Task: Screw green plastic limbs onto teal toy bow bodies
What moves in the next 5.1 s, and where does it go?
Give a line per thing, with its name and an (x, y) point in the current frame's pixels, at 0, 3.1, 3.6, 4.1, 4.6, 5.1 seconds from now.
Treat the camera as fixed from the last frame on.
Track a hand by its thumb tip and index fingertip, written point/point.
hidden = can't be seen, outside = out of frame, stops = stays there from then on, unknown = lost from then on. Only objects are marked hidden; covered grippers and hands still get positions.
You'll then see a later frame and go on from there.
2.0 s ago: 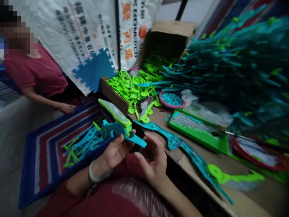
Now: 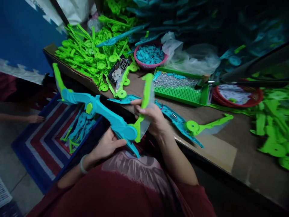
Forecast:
teal bow body outer half: hidden hidden outside (152, 71) (152, 111) (159, 106)
left hand: (127, 140)/(123, 126) (123, 43)/(130, 47) unknown

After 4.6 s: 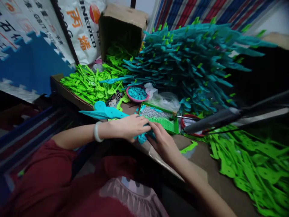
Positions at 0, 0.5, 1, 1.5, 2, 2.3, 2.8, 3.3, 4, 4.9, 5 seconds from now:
teal bow body outer half: (142, 136) (146, 132) (145, 134) (152, 135) (155, 133) (148, 135) (150, 136) (149, 134) (152, 134) (150, 137) (149, 139)
left hand: (135, 137)/(149, 130) (121, 145)/(123, 141) (109, 130)/(107, 125) (116, 135)/(115, 129) (144, 144)/(144, 140) (133, 151)/(137, 146) (110, 133)/(109, 123) (118, 133)/(121, 118) (120, 132)/(119, 117) (139, 148)/(145, 139) (146, 148)/(152, 138)
right hand: (147, 134)/(146, 120) (154, 139)/(151, 129) (154, 139)/(152, 131) (160, 139)/(159, 131) (162, 137)/(159, 130) (156, 139)/(155, 132) (157, 140)/(156, 132) (159, 139)/(156, 130) (159, 140)/(158, 132) (177, 168)/(180, 160) (178, 168)/(181, 160)

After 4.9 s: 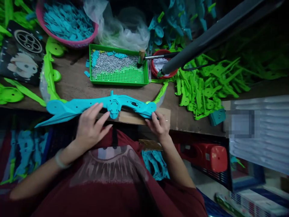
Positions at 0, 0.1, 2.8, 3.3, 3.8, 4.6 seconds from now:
teal bow body outer half: (114, 105) (114, 106) (119, 102) (124, 100) stops
grey corded electric screwdriver: (212, 36) (212, 36) (158, 102) (177, 36) (173, 35) hidden
left hand: (104, 124)/(104, 114) (113, 120)/(115, 107) (121, 116)/(124, 115) (123, 113)/(125, 105) (119, 109)/(125, 103) (120, 110)/(124, 103)
right hand: (147, 121)/(149, 114) (147, 121)/(149, 113) (110, 93)/(111, 89) (124, 44)/(127, 39) (124, 40)/(129, 38) unknown

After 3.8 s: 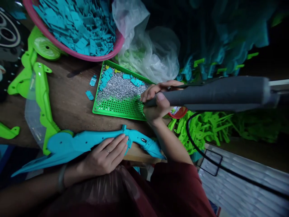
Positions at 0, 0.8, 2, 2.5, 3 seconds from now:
teal bow body outer half: (127, 136) (126, 139) (126, 142) (126, 142) (129, 142)
grey corded electric screwdriver: (212, 95) hidden (237, 115) (243, 113) (244, 84)
left hand: (121, 155)/(128, 146) (121, 155)/(127, 148) (122, 99)/(125, 100) (139, 83)/(136, 87) (140, 136)/(140, 139)

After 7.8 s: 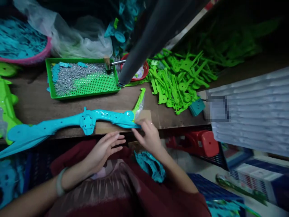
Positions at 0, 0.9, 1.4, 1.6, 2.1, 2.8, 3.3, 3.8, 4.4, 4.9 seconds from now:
teal bow body outer half: (88, 121) (79, 134) (76, 127) (76, 127) (69, 125) (67, 124) (73, 121) (78, 115) (84, 123) (88, 125)
green bow limb with clear blade: (139, 104) (146, 124) (145, 119) (146, 120) (127, 134) (128, 131) (142, 109) (131, 115) stops
green bow limb with clear blade: (6, 105) (19, 93) (12, 92) (8, 91) outside outside outside outside stops
grey corded electric screwdriver: (151, 37) (151, 37) (151, 37) (151, 37) (151, 37) (151, 37) (151, 37) (167, 55) (118, 25) (113, 38)
left hand: (120, 132)/(122, 133) (119, 150)/(116, 149) (127, 144)/(127, 143) (128, 146)/(128, 146) (115, 140)/(120, 139) (114, 137)/(115, 148) (116, 141)/(113, 150) (100, 104)/(100, 101) (119, 132)/(121, 127) (121, 130)/(123, 124)
right hand: (133, 126)/(135, 122) (129, 149)/(128, 136) (127, 142)/(124, 128) (121, 134)/(118, 126) (110, 138)/(112, 134) (111, 134)/(115, 132) (113, 130)/(115, 121) (123, 90)/(129, 86) (76, 43)/(83, 31) (75, 55)/(82, 48)

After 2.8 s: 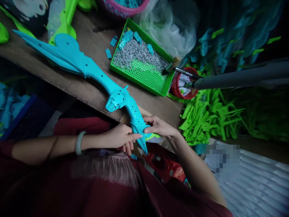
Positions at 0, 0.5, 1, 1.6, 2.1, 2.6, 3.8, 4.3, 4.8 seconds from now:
teal bow body outer half: (117, 99) (120, 98) (128, 95) (116, 103) (117, 106) (116, 104) (116, 107) (118, 109) (130, 84)
green bow limb with clear blade: (153, 136) (178, 126) (161, 123) stops
green bow limb with clear blade: (65, 15) (52, 0) (62, 8) stops
grey corded electric screwdriver: (244, 77) (244, 77) (284, 97) (275, 14) (238, 24) (232, 25) (268, 87) (244, 18) (239, 25)
left hand: (144, 137)/(136, 145) (143, 141)/(134, 146) (155, 100)/(154, 95) (145, 133)/(149, 130) (148, 132)/(152, 128) (147, 133)/(152, 128) (147, 132)/(150, 129) (148, 130)/(152, 126) (147, 90)/(150, 85)
right hand: (144, 132)/(141, 129) (145, 129)/(145, 120) (183, 101)/(188, 100) (209, 24)/(225, 13) (183, 34)/(191, 30) (186, 31)/(186, 30) (208, 95)/(188, 98) (182, 32)/(187, 32) (180, 35)/(181, 34)

